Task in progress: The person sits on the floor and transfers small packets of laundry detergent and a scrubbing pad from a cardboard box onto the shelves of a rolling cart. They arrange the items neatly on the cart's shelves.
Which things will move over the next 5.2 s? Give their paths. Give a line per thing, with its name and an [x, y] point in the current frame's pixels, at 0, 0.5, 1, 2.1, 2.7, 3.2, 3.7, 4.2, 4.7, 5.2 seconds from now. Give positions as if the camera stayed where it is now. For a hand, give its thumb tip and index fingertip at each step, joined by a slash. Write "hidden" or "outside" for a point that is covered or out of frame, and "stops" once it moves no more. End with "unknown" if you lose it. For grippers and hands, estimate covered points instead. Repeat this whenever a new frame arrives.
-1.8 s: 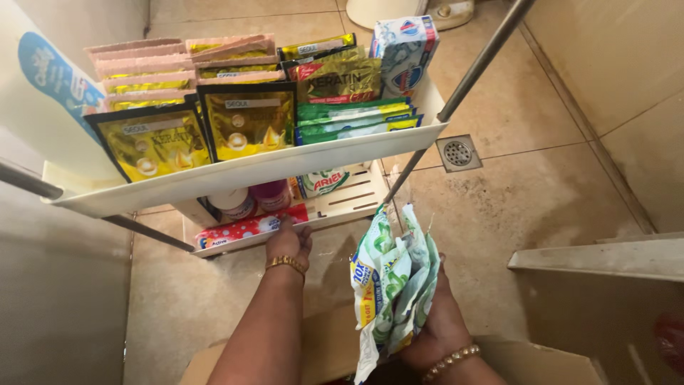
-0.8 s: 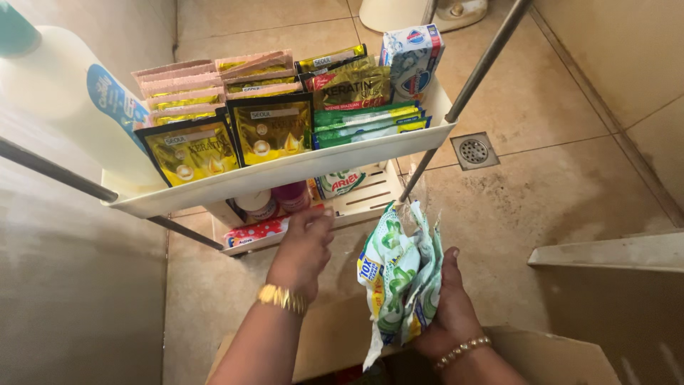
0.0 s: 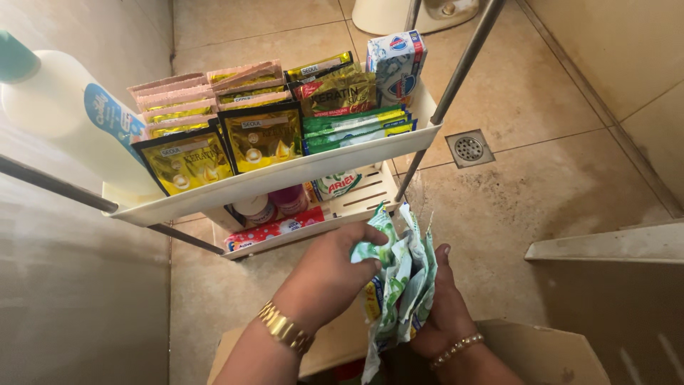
single Ariel detergent packet: [374, 255] [371, 251] [359, 241] [350, 185] [361, 185] stops
bunch of Ariel detergent packets: [409, 280] [419, 281] [424, 280] [430, 280] [412, 281] [428, 269] [424, 272] [413, 271] [389, 302] [393, 303]
left hand: [379, 260]/[380, 239] [347, 255]/[363, 237] [345, 235]/[344, 220] [337, 165]/[334, 163] [361, 235]/[363, 222] [426, 258]/[411, 234] [409, 277]/[423, 241] [432, 288]/[411, 283] [421, 266]/[396, 246] [421, 239]/[417, 230]
right hand: [445, 245]/[394, 241] [453, 247]/[407, 241] [433, 245]/[413, 263] [427, 260]/[407, 268] [456, 245]/[407, 243] [460, 249]/[407, 240] [460, 250]/[404, 244] [457, 248]/[400, 251] [446, 247]/[395, 249] [450, 242]/[392, 251]

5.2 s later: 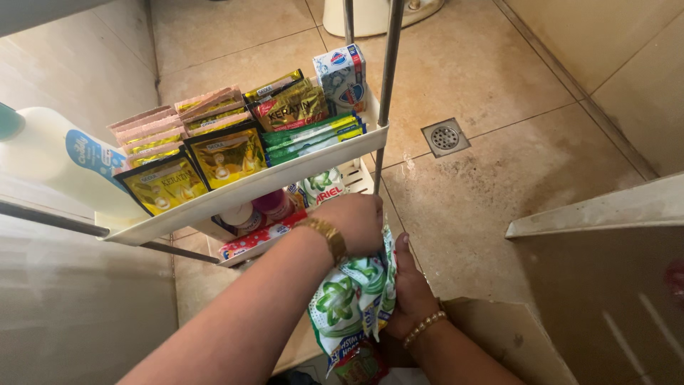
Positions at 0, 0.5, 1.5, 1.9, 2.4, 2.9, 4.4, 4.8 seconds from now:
bunch of Ariel detergent packets: [355, 293] [384, 272] [366, 266] [361, 274] [367, 277] [366, 278] [377, 276] [360, 274]
left hand: [374, 232]/[373, 224] [382, 234]/[369, 228] [371, 275]/[357, 259] [372, 291]/[368, 253] [353, 269]/[356, 271] [362, 300]/[349, 249] [386, 316]/[372, 298] [392, 318]/[369, 281]
right hand: [402, 232]/[352, 245] [411, 237]/[363, 236] [410, 236]/[362, 249] [416, 239]/[366, 250] [406, 235]/[360, 250] [410, 236]/[358, 251] [409, 250]/[376, 254] [404, 241]/[356, 254]

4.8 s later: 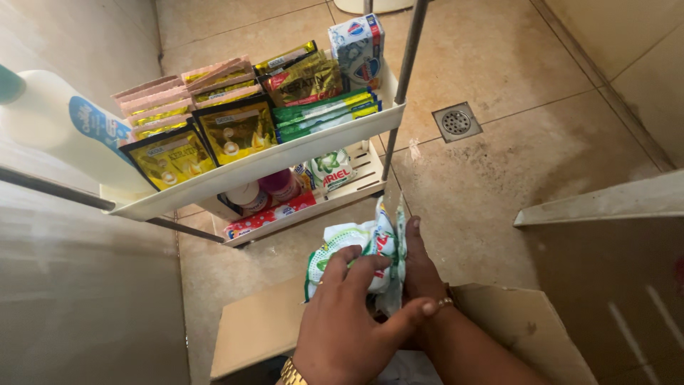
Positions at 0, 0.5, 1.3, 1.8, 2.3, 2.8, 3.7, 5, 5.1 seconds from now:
bunch of Ariel detergent packets: [372, 257] [369, 250] [365, 249] [362, 248] [359, 247] [358, 247] [350, 245] [350, 245] [355, 247]
left hand: [407, 302]/[382, 264] [358, 267]/[347, 262] [342, 260]/[334, 253] [334, 261]/[328, 248] [329, 258]/[325, 244] [326, 258]/[322, 243] [320, 257]/[316, 243] [316, 259]/[314, 244] [323, 256]/[322, 243]
right hand: [418, 225]/[367, 237] [427, 215]/[365, 224] [401, 236]/[368, 228] [394, 250]/[366, 235] [384, 266]/[365, 234] [383, 267]/[364, 235] [386, 248]/[365, 240] [391, 241]/[368, 237] [387, 241]/[363, 235]

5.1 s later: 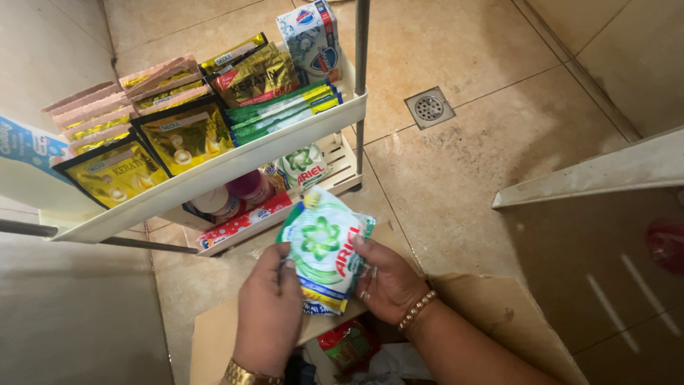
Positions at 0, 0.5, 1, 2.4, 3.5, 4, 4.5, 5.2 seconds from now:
bunch of Ariel detergent packets: [325, 249] [330, 251] [325, 258] [344, 256] [328, 255] [296, 198] [317, 163] [320, 173]
left hand: [291, 263]/[290, 248] [257, 254]/[267, 233] [293, 279]/[295, 260] [326, 252]/[305, 234] [313, 257]/[314, 241] [278, 202]/[273, 189] [296, 145]/[292, 139] [304, 161]/[293, 147]
right hand: [357, 240]/[334, 236] [361, 233]/[337, 228] [367, 232]/[340, 222] [361, 232]/[334, 229] [378, 223]/[334, 231] [326, 261]/[329, 275] stops

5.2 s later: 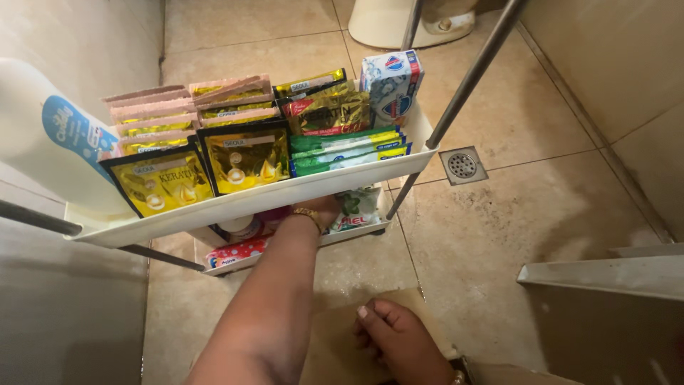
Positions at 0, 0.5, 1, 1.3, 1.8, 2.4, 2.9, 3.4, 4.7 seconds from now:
left hand: [345, 197]/[335, 180] [351, 198]/[350, 184] [340, 166]/[337, 150] [337, 147]/[333, 133] [343, 167]/[340, 155] [339, 165]/[337, 156] [338, 186]/[334, 179] [334, 182]/[333, 178] [363, 254]/[365, 230]
right hand: [363, 312]/[361, 332] [363, 314]/[362, 332] [363, 315]/[363, 335] [363, 315]/[363, 333] [361, 315]/[361, 333] [363, 315]/[360, 332] [365, 312]/[361, 332] [386, 259]/[367, 268] [391, 230]/[343, 233]

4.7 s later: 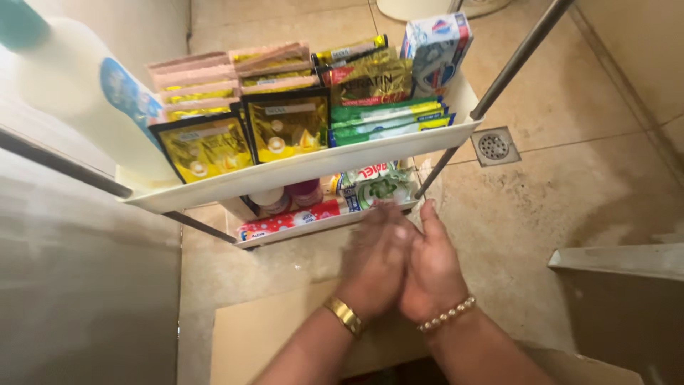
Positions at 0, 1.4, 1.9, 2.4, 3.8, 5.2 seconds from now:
bunch of Ariel detergent packets: [383, 191] [393, 184] [392, 186] [399, 183] [378, 203] [378, 203]
left hand: [401, 231]/[400, 209] [375, 159]/[372, 158] [375, 152]/[372, 149] [384, 156]/[381, 152] outside outside
right hand: [430, 208]/[378, 210] [407, 191]/[396, 186] [405, 195]/[396, 191] [406, 196]/[396, 191] outside [443, 361]/[449, 352]

